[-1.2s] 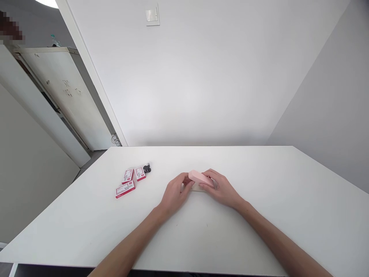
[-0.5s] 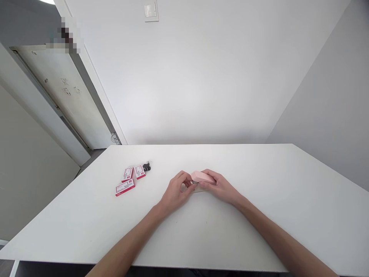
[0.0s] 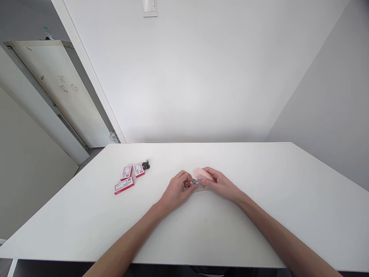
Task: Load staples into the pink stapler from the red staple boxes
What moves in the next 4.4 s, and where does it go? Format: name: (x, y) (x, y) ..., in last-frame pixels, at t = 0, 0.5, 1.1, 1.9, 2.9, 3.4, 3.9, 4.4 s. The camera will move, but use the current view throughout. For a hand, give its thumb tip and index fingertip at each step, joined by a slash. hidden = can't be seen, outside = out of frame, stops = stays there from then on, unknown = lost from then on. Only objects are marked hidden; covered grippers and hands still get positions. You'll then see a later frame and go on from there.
red and white staple box: (124, 185) (124, 185) (124, 185) (124, 185) (124, 185) (143, 175) (178, 188) (183, 197)
left hand: (197, 186)/(194, 186) (197, 188)/(198, 183) (196, 188)/(196, 184) (191, 180)/(192, 178) (127, 200)/(128, 188) (136, 179)/(142, 176) (168, 194)/(173, 181) (179, 208)/(181, 197)
right hand: (201, 180)/(199, 178) (206, 175)/(202, 174) (218, 161)/(217, 163) (221, 166)/(219, 163) (208, 181)/(204, 182) (203, 188)/(200, 191) (194, 199)/(192, 202) (192, 200)/(192, 207)

